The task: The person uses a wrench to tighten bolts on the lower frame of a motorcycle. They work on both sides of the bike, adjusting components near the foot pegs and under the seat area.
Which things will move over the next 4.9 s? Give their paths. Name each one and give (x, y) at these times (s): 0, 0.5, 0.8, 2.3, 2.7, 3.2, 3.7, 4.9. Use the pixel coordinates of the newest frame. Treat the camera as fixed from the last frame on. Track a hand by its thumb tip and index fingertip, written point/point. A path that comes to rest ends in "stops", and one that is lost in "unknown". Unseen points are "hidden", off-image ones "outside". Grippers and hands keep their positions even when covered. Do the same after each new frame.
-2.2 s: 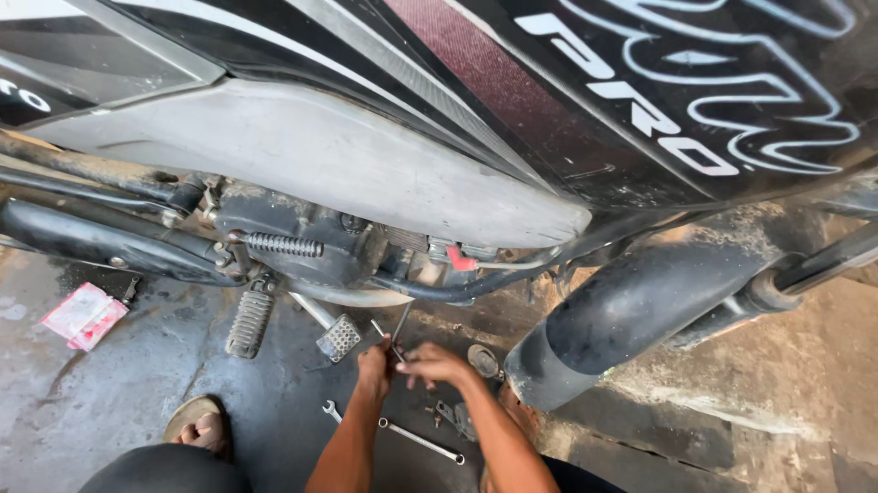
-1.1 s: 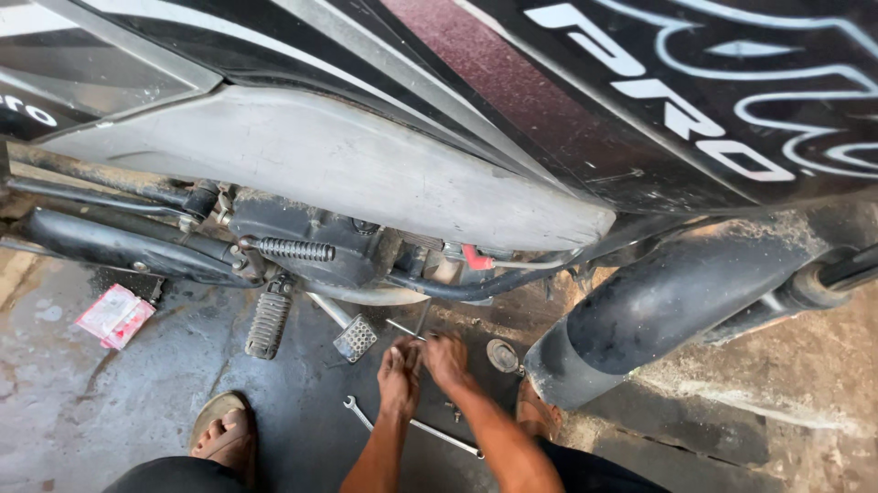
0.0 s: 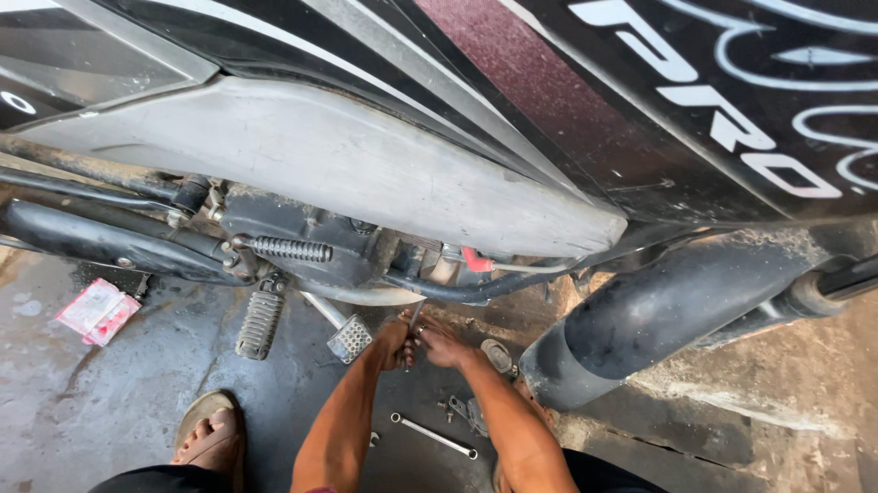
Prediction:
left hand: (421, 317)/(420, 336) (417, 342)/(423, 346) (395, 329)/(403, 328) (409, 311)/(423, 329) (409, 307)/(417, 320) (419, 325)/(429, 341) (413, 323)/(423, 328) (403, 325)/(414, 327)
right hand: (422, 343)/(397, 313) (420, 348)/(410, 333) (410, 342)/(420, 353) (424, 346)/(426, 347) (452, 329)/(459, 336) (429, 338)/(426, 322) (413, 355)/(426, 370) (416, 359)/(427, 359)

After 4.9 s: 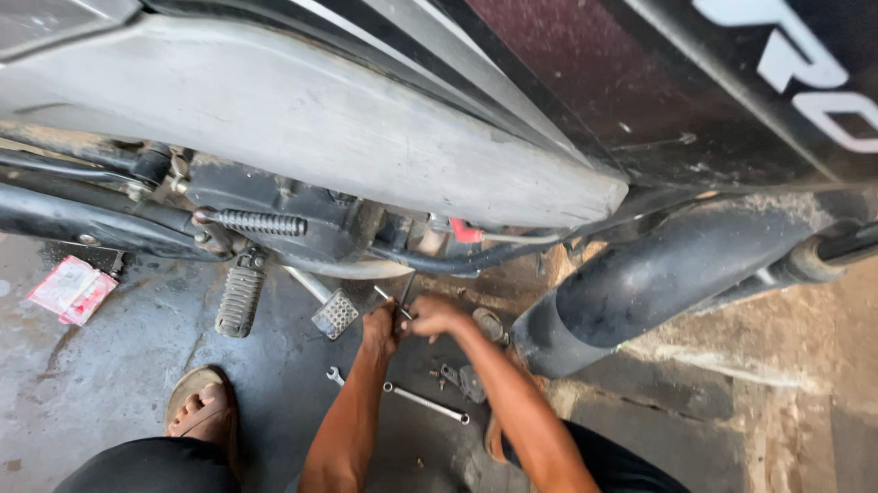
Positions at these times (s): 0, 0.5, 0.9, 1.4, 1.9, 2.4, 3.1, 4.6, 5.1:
T-handle socket wrench: (402, 301) (406, 298) (399, 303) (405, 302) (399, 301) (409, 305) (413, 310) (438, 363) (442, 355)
left hand: (390, 296)/(402, 298) (409, 300)/(418, 312) (381, 302)/(413, 298) (408, 294)/(411, 316) (396, 289)/(406, 295) (363, 286)/(406, 305) (412, 308)/(424, 308) (373, 310)/(376, 319) (424, 406)/(408, 406)
right hand: (405, 330)/(416, 330) (407, 311)/(405, 284) (404, 320)/(411, 327) (404, 320)/(402, 297) (399, 342)/(396, 347) (422, 317)/(424, 311) (421, 272)/(412, 266) (437, 369)/(438, 365) (439, 359)/(437, 353)

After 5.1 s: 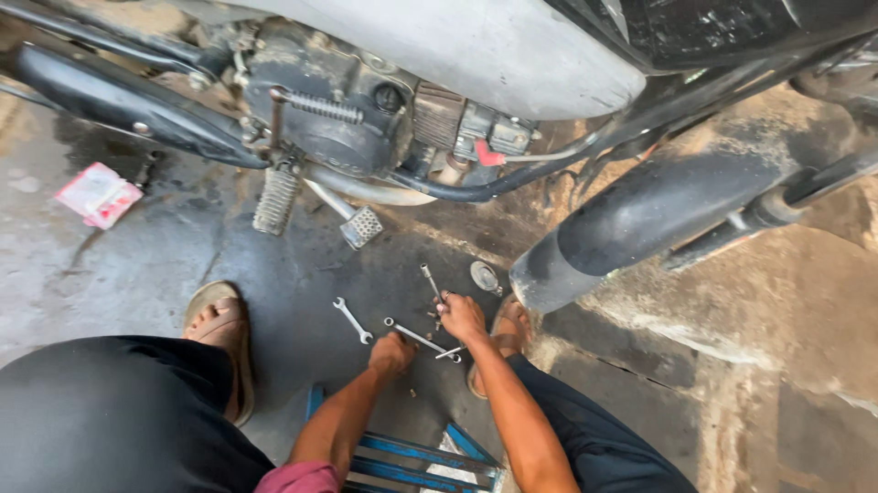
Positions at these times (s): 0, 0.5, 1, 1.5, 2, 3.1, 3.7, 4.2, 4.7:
T-handle socket wrench: (440, 300) (450, 276) (431, 281) stops
short open-end spanner: (353, 320) (353, 320) (348, 322) (338, 317) (215, 220) outside outside outside outside
long ring spanner: (423, 340) (423, 340) (419, 346) (430, 338) (309, 374) (196, 282) (169, 279) (144, 277) (94, 183)
blue metal stool: (418, 463) (418, 463) (418, 463) (418, 463) (418, 463) (418, 463) (212, 391) (131, 359) (131, 359)
left hand: (420, 343)/(404, 344) (343, 336)/(336, 334) (350, 321)/(343, 323) (345, 309)/(345, 318) (227, 238)/(216, 239) outside outside outside outside
right hand: (438, 301)/(436, 297) (424, 291)/(427, 277) (416, 340)/(411, 321) (406, 336)/(413, 326) (307, 392)/(323, 383) (206, 305)/(234, 302) (226, 440)/(244, 435) (159, 281)/(161, 279) (117, 197)/(110, 146)

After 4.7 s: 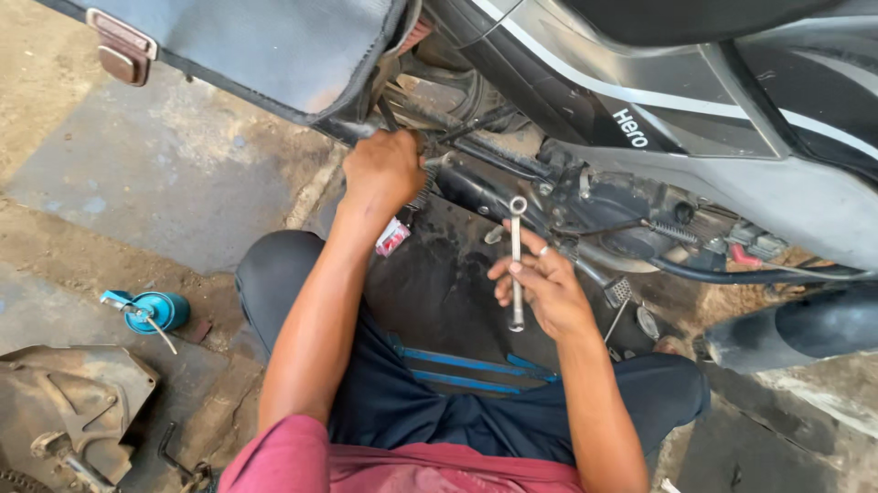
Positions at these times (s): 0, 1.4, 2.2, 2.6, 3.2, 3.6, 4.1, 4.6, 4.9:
short open-end spanner: (391, 123) (427, 128) (420, 136) hidden hidden hidden hidden hidden hidden
long ring spanner: (517, 264) (549, 240) (557, 235) (546, 237) (534, 223) (541, 214) (549, 214) (552, 210) (577, 214)
left hand: (409, 157)/(400, 157) (414, 137)/(427, 123) (410, 139)/(420, 123) (399, 126)/(395, 123) (406, 125)/(407, 117) (391, 123)/(400, 100) (412, 139)/(425, 127) (424, 141)/(434, 131) (409, 127)/(416, 122)
right hand: (512, 269)/(504, 232) (549, 246)/(548, 211) (557, 244)/(558, 211) (547, 245)/(547, 212) (535, 229)/(532, 198) (544, 220)/(538, 188) (549, 218)/(545, 188) (555, 215)/(549, 184) (578, 221)/(576, 187)

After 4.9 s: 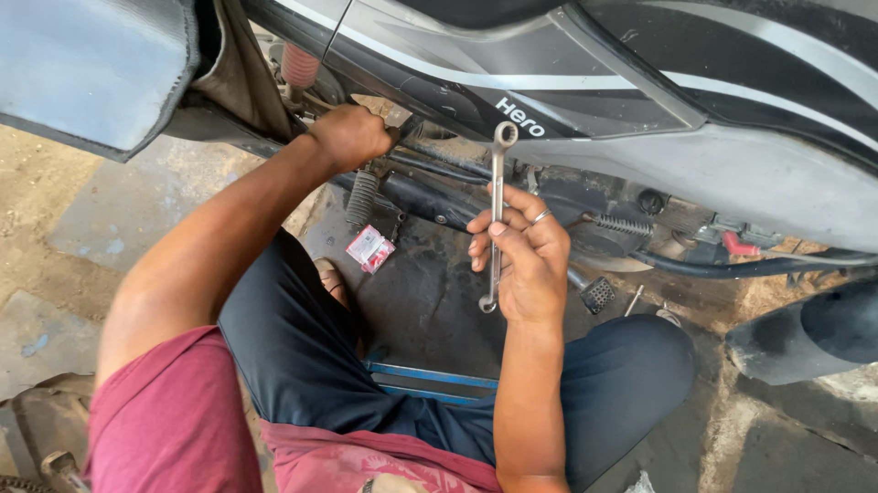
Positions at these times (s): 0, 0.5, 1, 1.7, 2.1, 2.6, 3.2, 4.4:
short open-end spanner: hidden hidden hidden (382, 146) (375, 154) (367, 157) (362, 162) (353, 192)
long ring spanner: (497, 218) (454, 214) (368, 238) (419, 196) (426, 166) (390, 147) (380, 132) (389, 140)
left hand: (364, 146)/(373, 140) (360, 150)/(372, 133) (363, 157)/(386, 130) (376, 152)/(381, 142) (378, 157)/(379, 151) (361, 158)/(370, 146) (365, 160)/(367, 153) (343, 206)/(352, 202)
right hand: (496, 225)/(493, 188) (455, 223)/(452, 194) (349, 249)/(352, 240) (443, 230)/(410, 193) (445, 189)/(431, 157) (396, 161)/(398, 168) (388, 152)/(390, 157) (399, 170)/(399, 169)

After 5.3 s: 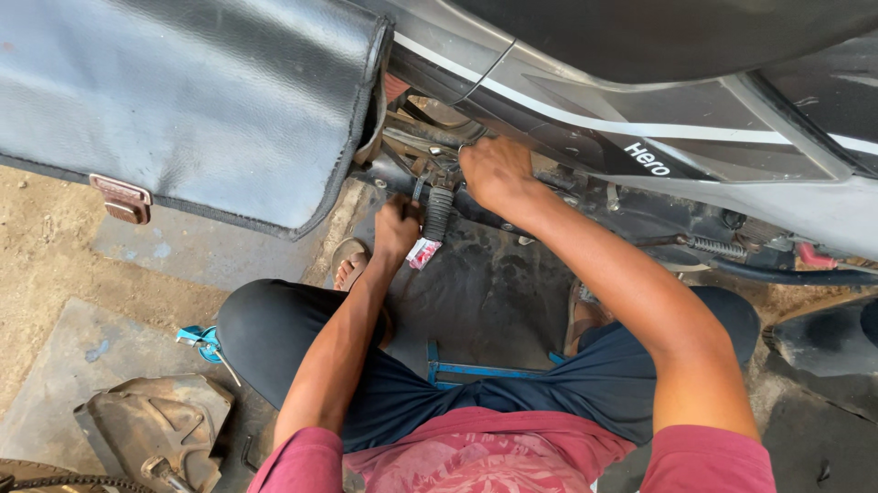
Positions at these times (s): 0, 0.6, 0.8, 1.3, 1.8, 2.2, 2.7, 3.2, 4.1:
short open-end spanner: (416, 196) (420, 190) (420, 190) (422, 196) (411, 199) (414, 195) (414, 163) (380, 197) hidden
long ring spanner: (462, 149) (457, 152) (459, 152) (487, 204) (504, 224) (504, 217) (504, 216) (506, 216) (511, 218)
left hand: (415, 201)/(417, 208) (420, 197)/(418, 200) (421, 196)/(417, 202) (420, 196)/(420, 202) (413, 200)/(410, 205) (412, 216)/(409, 201) (405, 186)/(409, 173) (378, 197)/(384, 187) (417, 167)/(422, 169)
right hand: (479, 171)/(477, 170) (473, 171)/(471, 175) (474, 173)/(472, 175) (512, 228)/(509, 213) (523, 247)/(522, 236) (518, 244)/(521, 233) (518, 244)/(521, 233) (520, 243)/(522, 233) (525, 246)/(528, 232)

